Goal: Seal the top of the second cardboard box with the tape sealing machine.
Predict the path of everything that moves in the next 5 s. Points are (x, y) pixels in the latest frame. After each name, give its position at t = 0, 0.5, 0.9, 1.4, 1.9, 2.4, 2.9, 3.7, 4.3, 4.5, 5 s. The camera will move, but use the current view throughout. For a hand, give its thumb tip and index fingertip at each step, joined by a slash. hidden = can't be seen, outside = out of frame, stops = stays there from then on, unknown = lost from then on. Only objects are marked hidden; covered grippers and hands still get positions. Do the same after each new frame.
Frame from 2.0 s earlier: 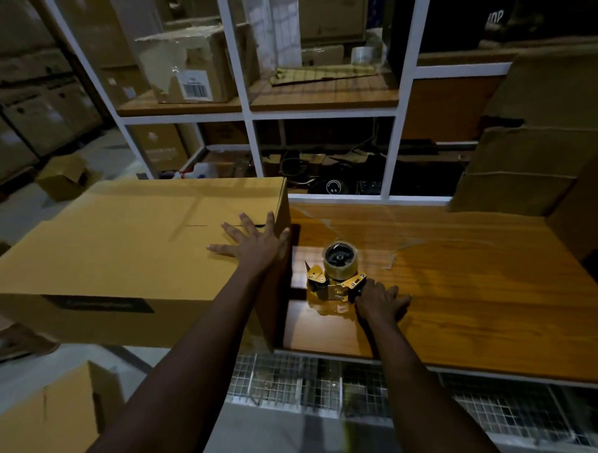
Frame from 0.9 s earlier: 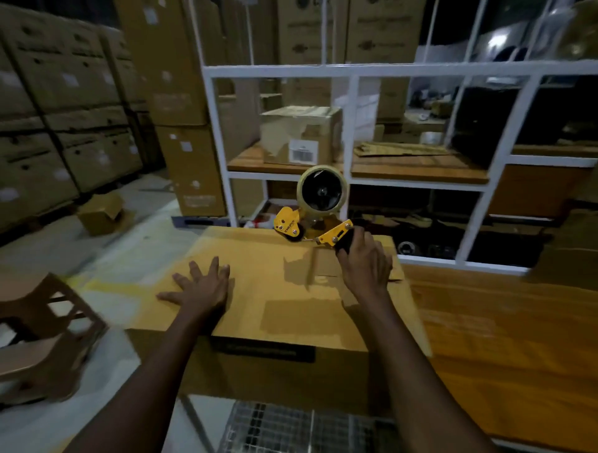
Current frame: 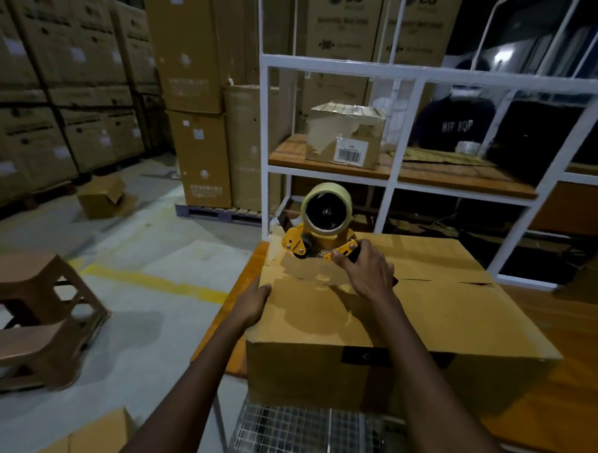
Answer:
yellow tape dispenser with clear tape roll: (324, 228) (377, 226) (385, 237) (371, 225) (344, 204) (329, 210) (353, 225) (342, 253) (346, 260) (347, 260) (342, 263)
large Crompton cardboard box: (388, 313) (423, 315) (423, 318) (434, 319) stops
left hand: (267, 281)/(267, 273) (307, 290)/(300, 278) (309, 288)/(298, 270) (323, 291)/(316, 271) (285, 257)/(307, 267) (297, 256)/(301, 261) (286, 270)/(286, 275) (290, 288)/(293, 296) (302, 300)/(291, 301) (311, 288)/(302, 278) (322, 296)/(303, 265)
right hand: (335, 251)/(352, 251) (378, 259)/(406, 237) (392, 271)/(408, 240) (382, 250)/(401, 227) (352, 235)/(367, 212) (340, 241)/(355, 215) (367, 249)/(379, 226) (359, 270)/(369, 244) (360, 279)/(370, 249) (362, 279)/(375, 249) (355, 279)/(371, 264)

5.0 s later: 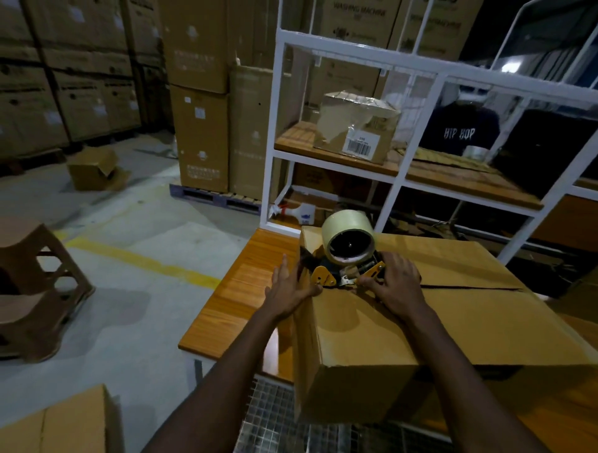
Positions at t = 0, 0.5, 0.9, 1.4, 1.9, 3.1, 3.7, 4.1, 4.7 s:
yellow tape dispenser with clear tape roll: (347, 256) (384, 255) (375, 255) (368, 253) (417, 259) (472, 274) (484, 275) (533, 279) (531, 277)
large Crompton cardboard box: (425, 319) (430, 318) (402, 314) (392, 310) (390, 313) (389, 318) (376, 314) (370, 314) (407, 314)
left hand: (323, 288)/(304, 255) (317, 284)/(312, 254) (289, 269)/(288, 245) (334, 282)/(322, 259) (320, 272)/(303, 249) (354, 280)/(331, 258) (325, 269)/(306, 246) (327, 269)/(304, 248) (556, 327)/(484, 282)
right hand: (360, 273)/(375, 259) (402, 273)/(413, 258) (396, 271)/(409, 255) (388, 269)/(402, 251) (437, 275)/(449, 259) (494, 294)/(505, 275) (502, 298)/(515, 280) (555, 302)/(554, 287) (553, 299)/(559, 281)

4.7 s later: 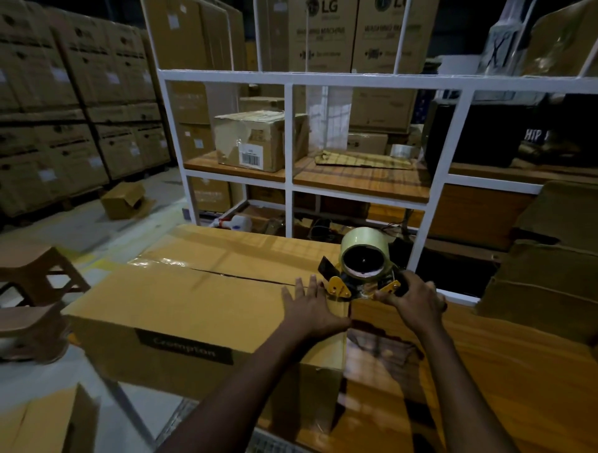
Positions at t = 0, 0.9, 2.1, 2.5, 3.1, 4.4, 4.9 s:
yellow tape dispenser with clear tape roll: (363, 271) (382, 283) (351, 304) (341, 302) (345, 319) (261, 240) (183, 240)
large Crompton cardboard box: (222, 308) (212, 297) (214, 299) (214, 299) (214, 299) (214, 299) (227, 311)
left hand: (358, 319)/(320, 278) (313, 310)/(300, 273) (313, 317)/(312, 280) (317, 322)/(313, 280) (315, 320)/(310, 280) (199, 282)/(201, 262) (144, 279)/(145, 258)
right hand: (375, 292)/(398, 274) (394, 307)/(414, 294) (363, 325)/(379, 308) (354, 318)/(373, 304) (348, 341)/(363, 341) (275, 262)/(303, 252) (195, 258)/(223, 249)

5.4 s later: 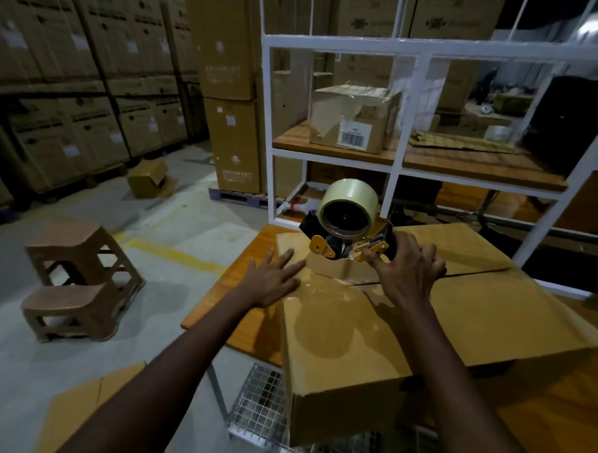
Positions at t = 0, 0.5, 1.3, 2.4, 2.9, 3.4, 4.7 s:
yellow tape dispenser with clear tape roll: (347, 226) (362, 232) (429, 281) (436, 272) (439, 264) (472, 252) (446, 310)
large Crompton cardboard box: (411, 318) (408, 320) (424, 346) (469, 343) stops
left hand: (301, 280)/(301, 259) (287, 255)/(295, 243) (341, 340)/(320, 317) (343, 313)/(346, 288) (349, 293)/(354, 271) (377, 312)/(396, 320) (337, 330)/(340, 338)
right hand: (365, 249)/(387, 243) (383, 256)/(406, 250) (467, 313)/(483, 300) (468, 308)/(492, 308) (465, 300)/(489, 303) (500, 294)/(517, 294) (474, 355)/(500, 336)

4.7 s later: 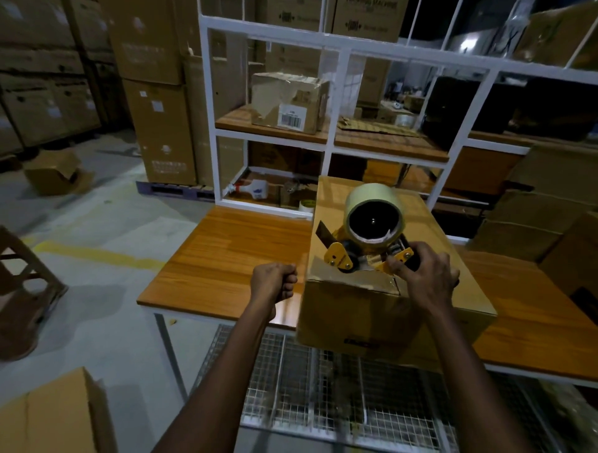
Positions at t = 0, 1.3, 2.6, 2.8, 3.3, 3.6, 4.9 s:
yellow tape dispenser with clear tape roll: (370, 234) (360, 257) (432, 273) (428, 271) (488, 285) (490, 283) (572, 308)
large Crompton cardboard box: (388, 269) (388, 269) (382, 266) (383, 266) (387, 268) (397, 270) (411, 269)
left hand: (293, 268)/(296, 273) (297, 290)/(296, 266) (317, 289)/(309, 273) (348, 302)/(345, 281) (337, 298)/(335, 282) (406, 309)/(388, 287) (446, 323)/(443, 298)
right hand: (389, 258)/(405, 248) (377, 273)/(396, 261) (462, 293)/(470, 276) (459, 291)/(467, 274) (516, 307)/(526, 287) (517, 305)/(524, 286) outside/(594, 320)

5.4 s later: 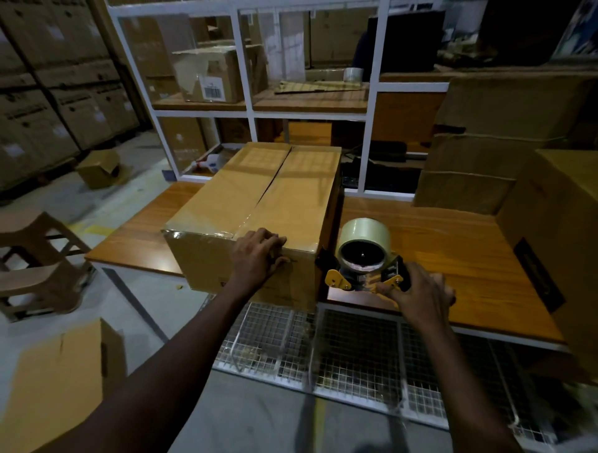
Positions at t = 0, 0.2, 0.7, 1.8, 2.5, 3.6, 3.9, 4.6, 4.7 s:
yellow tape dispenser with clear tape roll: (363, 262) (355, 260) (338, 258) (286, 176) (199, 173) (256, 173) (273, 175) (320, 184) (329, 184)
large Crompton cardboard box: (263, 219) (263, 219) (263, 219) (256, 219) (250, 219) (250, 216) stops
left hand: (286, 258)/(279, 241) (286, 263)/(281, 242) (285, 261)/(282, 243) (201, 225)/(205, 213) (169, 235)/(168, 224) (202, 249)/(218, 227) (214, 260)/(237, 242) (273, 263)/(298, 244) (274, 263)/(299, 244)
right hand: (377, 282)/(396, 269) (370, 279)/(390, 266) (354, 272)/(377, 262) (294, 196)/(320, 195) (202, 190)/(231, 187) (251, 193)/(280, 198) (265, 195)/(299, 207) (311, 210)/(342, 220) (320, 210)/(350, 219)

